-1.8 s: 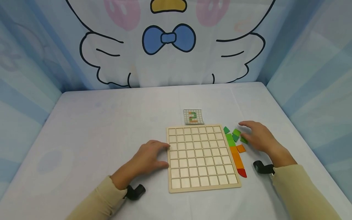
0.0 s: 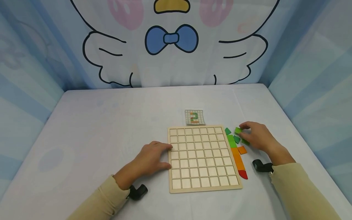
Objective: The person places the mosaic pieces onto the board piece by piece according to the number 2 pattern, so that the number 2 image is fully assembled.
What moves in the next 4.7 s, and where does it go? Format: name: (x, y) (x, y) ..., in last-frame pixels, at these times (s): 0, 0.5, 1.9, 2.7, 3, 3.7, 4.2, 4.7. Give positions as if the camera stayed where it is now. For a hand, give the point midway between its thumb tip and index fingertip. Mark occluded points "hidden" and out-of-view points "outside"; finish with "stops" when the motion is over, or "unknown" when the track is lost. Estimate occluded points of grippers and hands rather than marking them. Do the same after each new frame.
light green square tile: (238, 130) (229, 130) (195, 136) (191, 138) stops
right hand: (239, 130) (231, 129) (197, 134) (191, 136) (190, 136) (189, 136) (197, 132) (216, 129)

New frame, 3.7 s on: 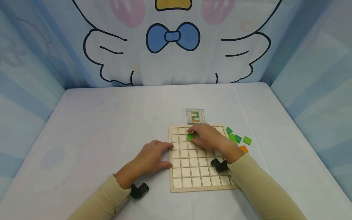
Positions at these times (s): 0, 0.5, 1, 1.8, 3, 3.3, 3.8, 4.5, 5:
light green square tile: (247, 141) (247, 141) (247, 141) (247, 141) (247, 139) (247, 139) (241, 136) (221, 132) (212, 133)
right hand: (190, 135) (198, 131) (217, 128) (239, 130) (248, 139) (248, 139) (242, 136) (223, 132) (213, 131)

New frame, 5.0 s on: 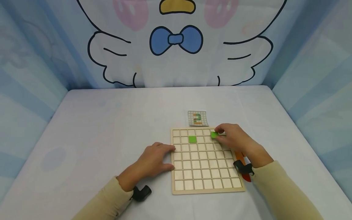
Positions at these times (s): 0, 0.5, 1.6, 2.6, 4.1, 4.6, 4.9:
light green square tile: (214, 135) (207, 137) (201, 139) stops
right hand: (215, 134) (209, 135) (203, 138) (202, 138) (225, 128) (232, 130) (232, 131)

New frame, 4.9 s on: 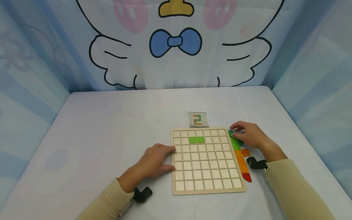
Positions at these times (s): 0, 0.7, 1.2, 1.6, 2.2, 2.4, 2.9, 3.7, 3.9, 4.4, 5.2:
dark green quarter-circle tile: (231, 133) (231, 132) (232, 131) (232, 130) (232, 131) (232, 131) (232, 130) (221, 132) (218, 134) (211, 138) (208, 139)
right hand: (232, 131) (231, 131) (232, 130) (231, 130) (230, 130) (230, 130) (231, 129) (220, 131) (216, 132) (210, 135) (207, 136)

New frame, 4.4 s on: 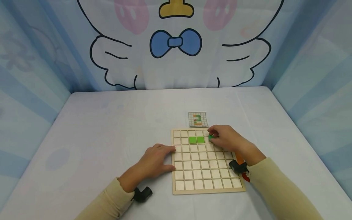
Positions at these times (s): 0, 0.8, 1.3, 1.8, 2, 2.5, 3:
right hand: (210, 135) (207, 136) (206, 136) (206, 136) (208, 135) (220, 134) (231, 134)

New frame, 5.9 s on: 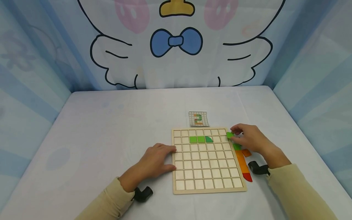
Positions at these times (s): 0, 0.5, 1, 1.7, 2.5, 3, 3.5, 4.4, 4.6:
light green square tile: (230, 135) (224, 140) (218, 144) (213, 145) stops
right hand: (231, 134) (224, 139) (219, 142) (213, 144) (211, 146) (211, 145) (211, 145) (227, 134) (234, 133)

